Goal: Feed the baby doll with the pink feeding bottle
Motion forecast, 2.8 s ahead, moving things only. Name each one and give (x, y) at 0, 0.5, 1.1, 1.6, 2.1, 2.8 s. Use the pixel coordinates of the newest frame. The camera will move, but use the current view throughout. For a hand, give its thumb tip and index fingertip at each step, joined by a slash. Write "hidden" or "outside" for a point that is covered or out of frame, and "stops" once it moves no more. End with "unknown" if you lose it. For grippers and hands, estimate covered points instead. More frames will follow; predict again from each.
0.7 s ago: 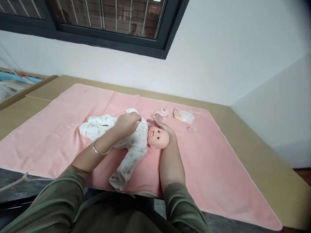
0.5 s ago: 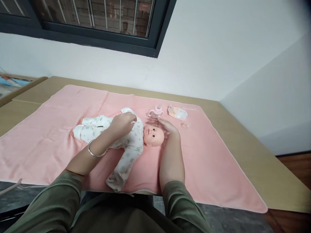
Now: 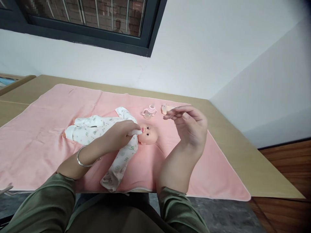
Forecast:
small white wipe: (136, 133) (131, 140) (146, 136) (177, 130) (176, 135) (176, 135)
left hand: (130, 130)/(138, 131) (127, 139)/(140, 130) (125, 139)/(136, 126) (125, 135)/(129, 129) (125, 140)/(132, 127) (117, 144)/(121, 144)

